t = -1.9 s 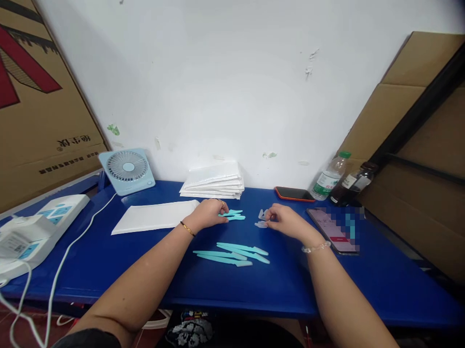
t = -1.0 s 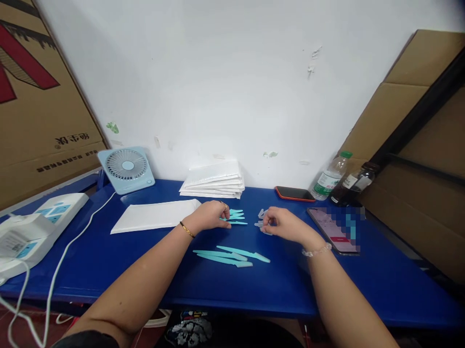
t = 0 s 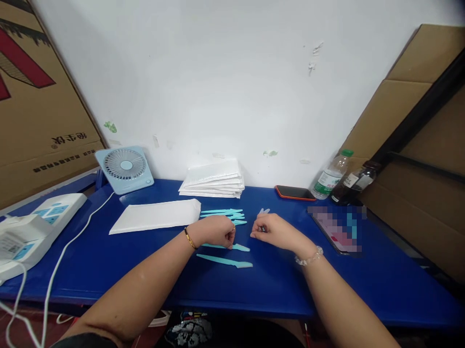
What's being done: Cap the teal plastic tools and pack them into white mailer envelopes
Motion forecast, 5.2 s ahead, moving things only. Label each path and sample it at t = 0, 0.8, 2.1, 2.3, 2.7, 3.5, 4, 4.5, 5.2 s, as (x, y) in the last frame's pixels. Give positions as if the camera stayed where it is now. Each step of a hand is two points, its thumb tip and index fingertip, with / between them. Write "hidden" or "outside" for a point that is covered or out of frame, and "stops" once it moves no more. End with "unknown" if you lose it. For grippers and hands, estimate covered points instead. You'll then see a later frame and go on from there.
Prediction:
teal plastic tool: (225, 261) (234, 255) (232, 242) (234, 247) stops
teal plastic tool: hidden hidden hidden hidden (229, 228) (230, 228) (231, 229) (236, 238) (236, 238)
clear plastic cap: hidden hidden hidden hidden (254, 228) (257, 213) (252, 222) (253, 233) (253, 233)
left hand: (230, 249)/(229, 247) (228, 256)/(230, 254) (229, 243)/(231, 244) (235, 248)/(237, 249) (224, 229)/(224, 225) (235, 230)/(232, 229) (236, 231)/(234, 230) (228, 225)/(228, 220) (231, 223)/(230, 225)
right hand: (252, 235)/(256, 238) (260, 222)/(261, 226) (261, 241)/(259, 246) (258, 246)/(255, 250) (258, 229)/(256, 228) (262, 214)/(266, 211) (253, 223)/(257, 220) (265, 235)/(267, 233) (259, 225)/(260, 226)

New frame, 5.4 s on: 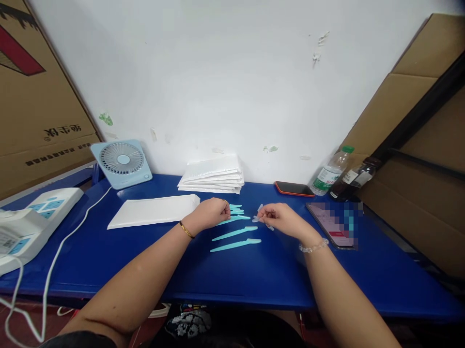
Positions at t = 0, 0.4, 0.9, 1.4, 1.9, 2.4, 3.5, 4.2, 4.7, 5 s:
teal plastic tool: (230, 220) (230, 220) (228, 221) (234, 231) (234, 231) (234, 231) (234, 231) (234, 231) (234, 231) hidden
teal plastic tool: hidden hidden hidden hidden hidden hidden (227, 213) (235, 211) (235, 214) (234, 220)
right hand: (260, 220)/(258, 221) (260, 207)/(262, 213) (254, 208)/(257, 213) (267, 221)/(270, 223) (260, 212)/(258, 210) (254, 218)/(258, 221) (262, 219)/(260, 218) (261, 220)/(259, 220) (256, 218)/(254, 219) (250, 223)/(249, 223)

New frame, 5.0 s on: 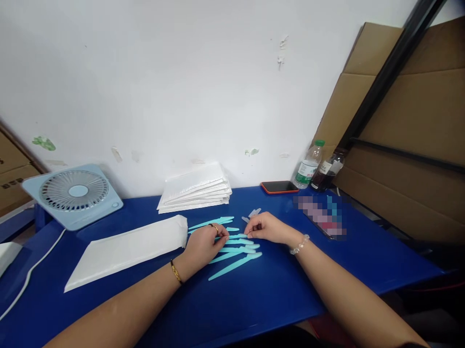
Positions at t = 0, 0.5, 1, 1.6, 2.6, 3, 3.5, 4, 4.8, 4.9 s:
teal plastic tool: hidden hidden hidden (212, 224) (225, 223) (226, 225) (228, 227) (229, 233) (223, 237) (223, 237)
clear plastic cap: hidden hidden hidden (258, 210) (249, 213) (247, 213) (243, 218) (241, 229) hidden hidden
left hand: (227, 236)/(227, 240) (219, 233)/(215, 234) (219, 233)/(216, 236) (213, 225)/(210, 223) (223, 226)/(222, 237) (223, 227)/(225, 241) (224, 228)/(225, 242) (227, 233)/(226, 246) (214, 225)/(213, 231) (216, 224)/(216, 229)
right hand: (247, 236)/(246, 236) (252, 222)/(250, 225) (245, 226)/(245, 230) (263, 212)/(259, 211) (252, 211)/(249, 212) (253, 213)/(249, 212) (250, 216)/(246, 215) (249, 222)/(244, 220) (250, 219)/(252, 216) (249, 215)/(252, 212)

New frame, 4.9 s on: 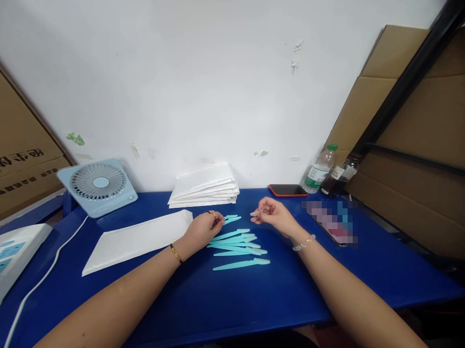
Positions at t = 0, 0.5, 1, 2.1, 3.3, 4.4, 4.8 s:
teal plastic tool: (227, 221) (229, 227) (229, 234) hidden hidden hidden hidden
left hand: (222, 221)/(222, 226) (228, 224)/(227, 231) (216, 222)/(216, 224) (219, 222)/(217, 227) (220, 222)/(219, 227) (239, 262)/(233, 230) (230, 252)/(230, 244)
right hand: (255, 215)/(259, 212) (243, 224)/(246, 222) (267, 215)/(262, 212) (253, 222)/(252, 225) (250, 222)/(246, 224) (248, 242)/(243, 224) (245, 249)/(239, 242)

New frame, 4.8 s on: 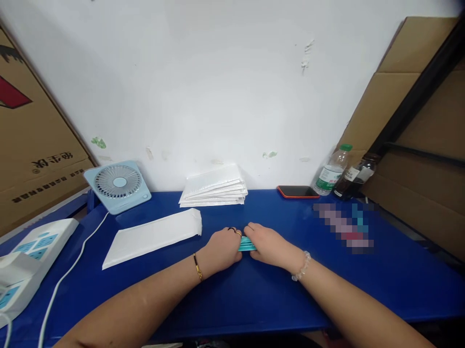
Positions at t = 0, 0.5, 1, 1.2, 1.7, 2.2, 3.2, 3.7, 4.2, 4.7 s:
white bubble mailer: (153, 236) (153, 236) (153, 236) (156, 238) (203, 250) (202, 249) (210, 248) (218, 251) (215, 244) (213, 250)
bundle of capped teal tools: (245, 244) (252, 237) (248, 249) (252, 236) (266, 228) (257, 229) (260, 233) (262, 232) (259, 225) (253, 234)
left hand: (239, 251)/(239, 243) (244, 243)/(245, 233) (242, 262)/(236, 212) (186, 253)/(186, 213) (216, 232)/(217, 218) (222, 256)/(228, 218) (232, 260)/(241, 220) (237, 265)/(247, 225) (232, 251)/(238, 217) (239, 263)/(242, 219)
right hand: (253, 249)/(247, 242) (258, 221)/(251, 203) (260, 237)/(257, 237) (268, 232)/(265, 232) (270, 236)/(273, 238) (275, 230)/(270, 229) (272, 233)/(270, 234) (274, 223)/(271, 225) (274, 221)/(273, 221) (268, 230)/(257, 230)

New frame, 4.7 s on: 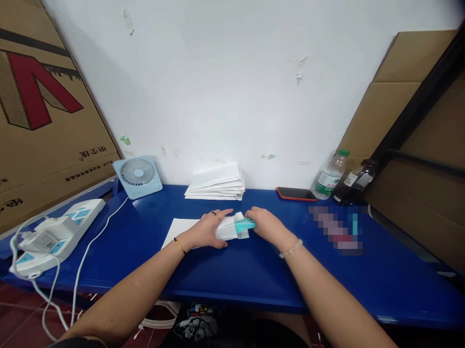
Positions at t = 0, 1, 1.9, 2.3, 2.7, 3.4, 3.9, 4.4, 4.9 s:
white bubble mailer: (205, 231) (223, 203) (233, 208) (234, 202) (262, 188) (268, 189) stops
white bubble mailer: (214, 175) (214, 175) (214, 175) (214, 175) (214, 175) (207, 173) (206, 183) (208, 199) (201, 194)
left hand: (226, 246)/(234, 210) (244, 200)/(220, 163) (230, 218)/(241, 202) (229, 216)/(234, 208) (231, 211)/(231, 203) (227, 205)/(229, 203) (200, 186)/(213, 184) (202, 184)/(206, 179) (190, 177)/(195, 175)
right hand: (257, 223)/(247, 222) (237, 183)/(238, 162) (253, 193)/(250, 194) (264, 178)/(266, 162) (287, 174)/(290, 185) (239, 168)/(242, 174) (237, 184)/(237, 174) (253, 208)/(254, 204) (233, 233)/(234, 208)

